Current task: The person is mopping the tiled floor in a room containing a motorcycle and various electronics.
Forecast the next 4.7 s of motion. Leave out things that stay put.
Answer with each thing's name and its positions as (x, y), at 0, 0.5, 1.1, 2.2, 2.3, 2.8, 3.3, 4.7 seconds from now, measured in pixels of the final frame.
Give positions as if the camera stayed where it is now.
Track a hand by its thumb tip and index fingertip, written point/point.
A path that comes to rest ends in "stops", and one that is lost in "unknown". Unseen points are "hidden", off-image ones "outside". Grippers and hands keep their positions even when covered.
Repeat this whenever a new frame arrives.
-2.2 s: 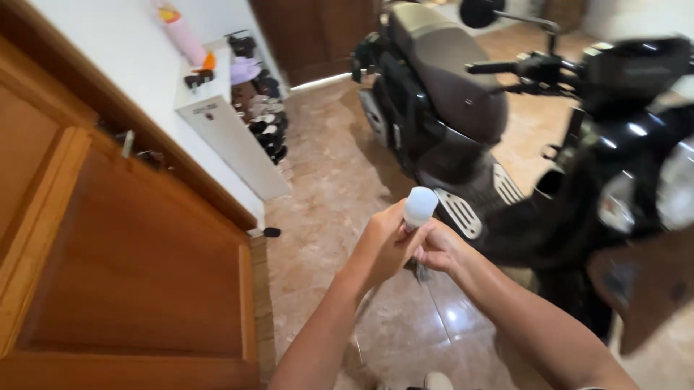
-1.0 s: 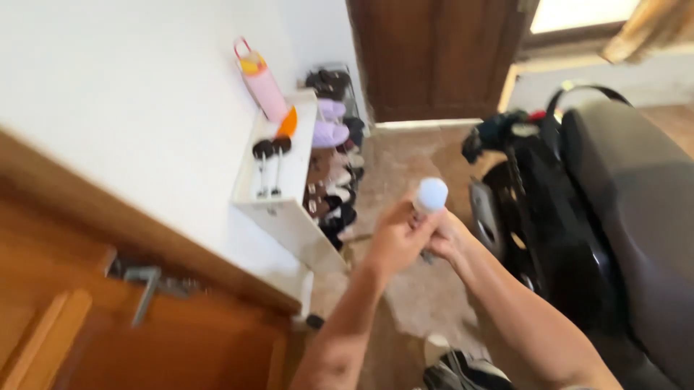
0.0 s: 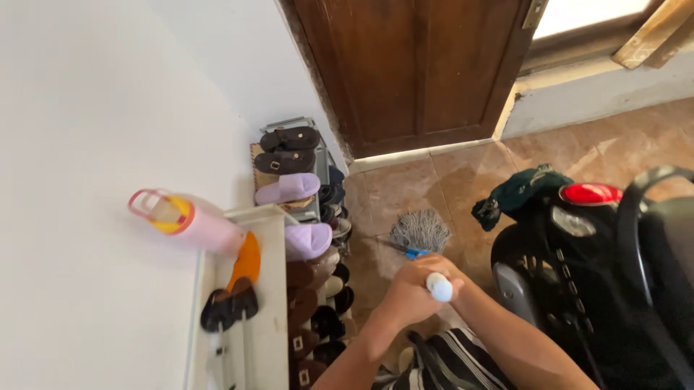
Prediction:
string mop with white handle: (427, 260) (420, 152) (484, 131) (354, 199) (353, 210) (411, 244) (434, 254) (414, 159)
left hand: (457, 284)/(445, 281) (438, 140)/(435, 141) (478, 124)/(474, 122) (364, 203)/(355, 206) (362, 211)/(353, 214) (410, 269)/(403, 266) (425, 288)/(419, 282) (392, 138)/(391, 137)
right hand: (425, 271)/(424, 268) (412, 161)/(415, 168) (475, 151)/(476, 154) (349, 220)/(352, 223) (351, 229)/(353, 231) (408, 252)/(408, 255) (437, 258)/(436, 263) (411, 179)/(408, 183)

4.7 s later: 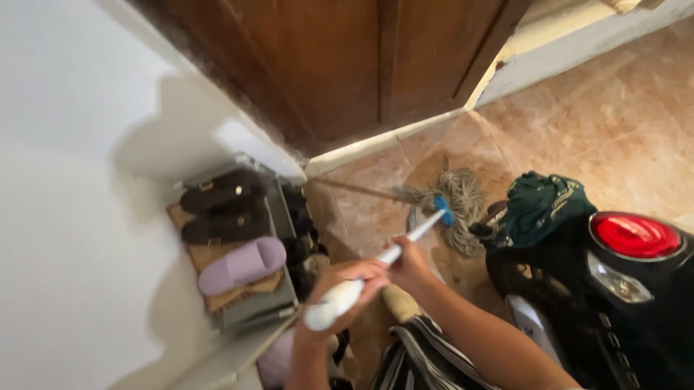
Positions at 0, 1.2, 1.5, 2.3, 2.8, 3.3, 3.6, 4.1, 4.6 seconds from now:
string mop with white handle: (403, 245) (415, 372) outside outside outside outside outside outside outside
left hand: (381, 279)/(378, 276) outside outside outside outside outside outside outside outside
right hand: (392, 238)/(389, 244) (394, 317)/(398, 319) (436, 364)/(434, 366) outside outside outside outside outside outside

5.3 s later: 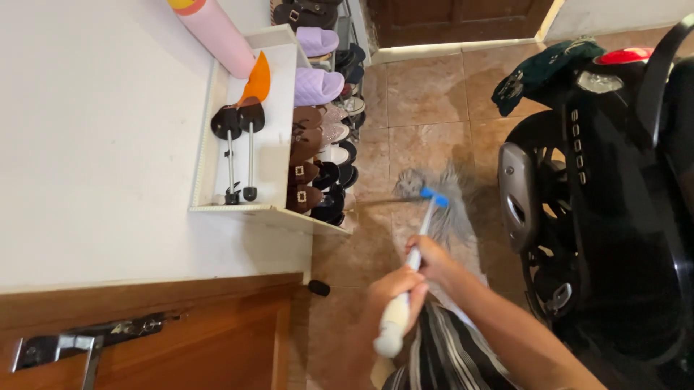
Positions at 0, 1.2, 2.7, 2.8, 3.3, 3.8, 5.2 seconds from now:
string mop with white handle: (419, 246) outside outside outside outside outside outside
left hand: (424, 286)/(417, 281) outside outside outside outside outside outside
right hand: (409, 242)/(411, 245) (329, 369)/(331, 372) outside outside outside outside outside

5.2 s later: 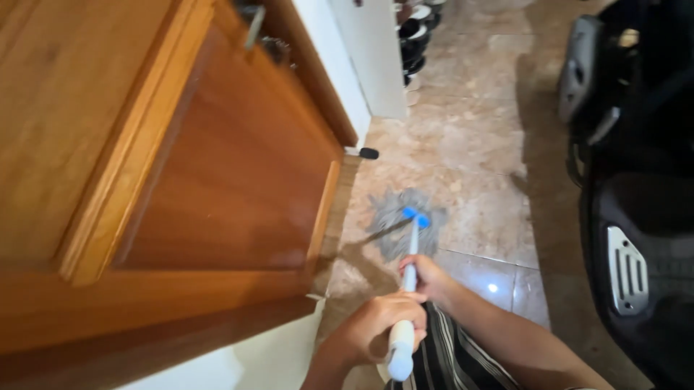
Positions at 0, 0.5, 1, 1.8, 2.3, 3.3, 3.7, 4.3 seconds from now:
string mop with white handle: (412, 258) (453, 270) outside (543, 268) (567, 347) (512, 387) outside outside
left hand: (420, 340)/(415, 331) (446, 368)/(434, 365) outside (557, 364)/(555, 358) outside outside outside outside
right hand: (402, 263)/(403, 265) (437, 264)/(436, 266) (373, 364)/(371, 373) (514, 262)/(512, 265) (518, 322)/(522, 330) (489, 351)/(489, 353) outside outside

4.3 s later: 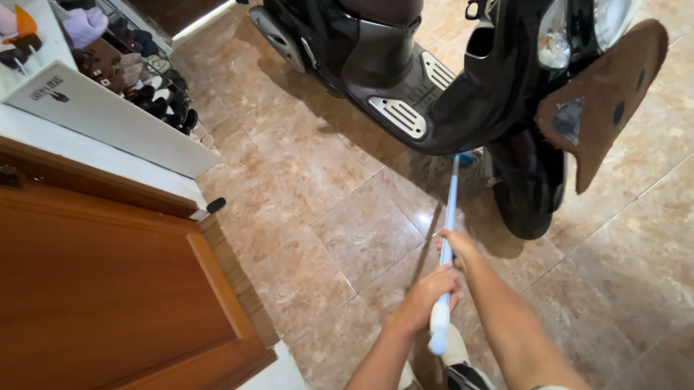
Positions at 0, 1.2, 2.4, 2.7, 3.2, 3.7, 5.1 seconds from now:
string mop with white handle: (449, 224) (444, 253) (379, 375) outside outside outside outside
left hand: (456, 291)/(453, 290) (505, 317)/(502, 320) outside outside outside outside outside
right hand: (440, 231)/(438, 235) (423, 258)/(425, 261) (374, 359)/(375, 362) outside (371, 370)/(376, 379) outside outside

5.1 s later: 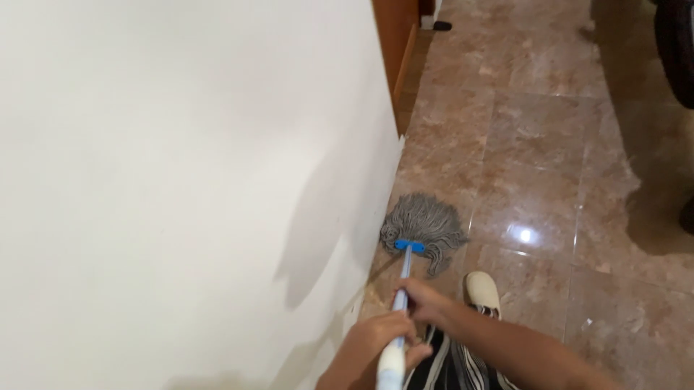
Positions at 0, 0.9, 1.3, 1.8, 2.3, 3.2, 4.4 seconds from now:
string mop with white handle: (404, 282) (452, 297) (492, 303) (567, 282) (626, 379) outside outside
left hand: (424, 354)/(407, 346) (439, 373)/(435, 363) (484, 354)/(481, 352) (581, 356)/(575, 351) outside outside outside
right hand: (393, 285)/(393, 291) (446, 288)/(443, 293) (467, 287)/(471, 292) (530, 274)/(533, 279) (561, 343)/(563, 348) outside outside

